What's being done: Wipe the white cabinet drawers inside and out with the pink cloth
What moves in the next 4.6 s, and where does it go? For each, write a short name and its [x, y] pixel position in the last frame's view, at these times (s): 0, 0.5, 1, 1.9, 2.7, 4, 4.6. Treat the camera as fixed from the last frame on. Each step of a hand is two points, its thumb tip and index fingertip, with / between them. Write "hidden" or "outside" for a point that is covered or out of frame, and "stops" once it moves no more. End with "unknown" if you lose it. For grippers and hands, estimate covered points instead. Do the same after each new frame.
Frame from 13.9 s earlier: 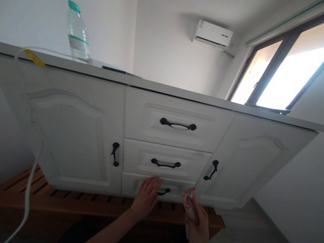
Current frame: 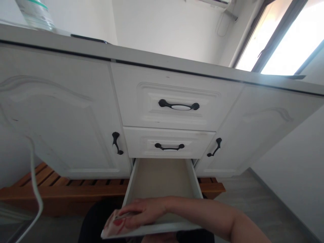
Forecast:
pink cloth: [115, 224] [172, 205] [212, 192] [191, 164] [128, 165] [193, 162] [132, 166]
white drawer with black handle: hidden hidden [160, 196] [164, 169] stops

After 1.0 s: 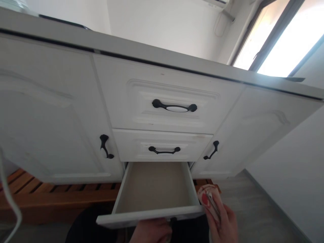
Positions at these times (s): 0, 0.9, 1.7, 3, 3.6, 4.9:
pink cloth: [209, 198] [187, 167] [120, 169] [190, 166] [125, 170] [170, 174]
white drawer with black handle: [154, 202] [159, 172] stops
left hand: [165, 236]/[172, 234] [131, 206]/[138, 194] [90, 223]/[86, 214] [93, 219]/[90, 211] stops
right hand: [209, 211]/[216, 195] [192, 172]/[187, 166] [121, 172]/[113, 168] [183, 170]/[195, 163] [119, 180]/[110, 176] [177, 176]/[167, 174]

